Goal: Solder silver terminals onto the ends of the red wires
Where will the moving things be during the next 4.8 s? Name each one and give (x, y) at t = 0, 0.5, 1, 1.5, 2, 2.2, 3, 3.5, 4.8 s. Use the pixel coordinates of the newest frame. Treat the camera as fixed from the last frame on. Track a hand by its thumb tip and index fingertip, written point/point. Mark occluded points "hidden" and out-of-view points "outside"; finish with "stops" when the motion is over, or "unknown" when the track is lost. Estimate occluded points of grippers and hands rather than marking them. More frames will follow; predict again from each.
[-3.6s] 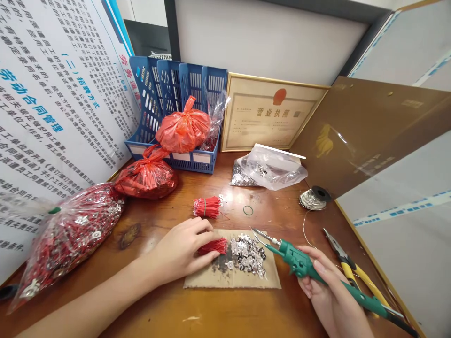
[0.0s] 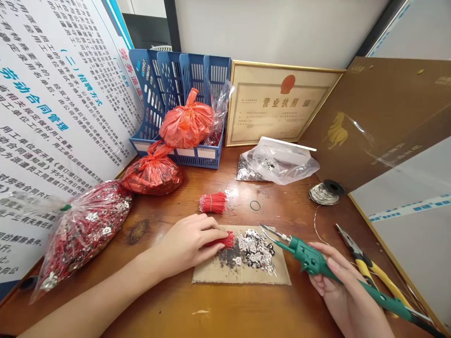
green soldering gun: (319, 263) (319, 263) (319, 262) (319, 263) (319, 264) (319, 263) (320, 266) (323, 272) (321, 272)

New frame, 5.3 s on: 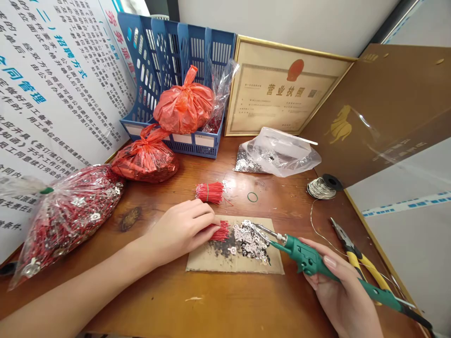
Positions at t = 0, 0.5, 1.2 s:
left hand: (217, 225)/(215, 227) (219, 242)/(217, 246) (219, 243)/(217, 247)

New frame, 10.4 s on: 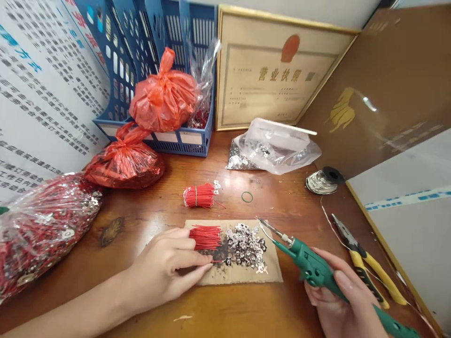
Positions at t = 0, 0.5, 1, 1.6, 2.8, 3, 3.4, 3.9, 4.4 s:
single red wire: (214, 262) (174, 255) (162, 242) (149, 229) stops
small silver terminal: (228, 262) (189, 249) (167, 228) stops
left hand: (204, 259)/(212, 268) (166, 261)/(174, 260) (171, 245)/(156, 263) (238, 252)/(241, 249) (226, 270)/(223, 274) (227, 273)/(229, 274) (226, 266)/(227, 271) (226, 262)/(227, 264) (226, 263)/(226, 264)

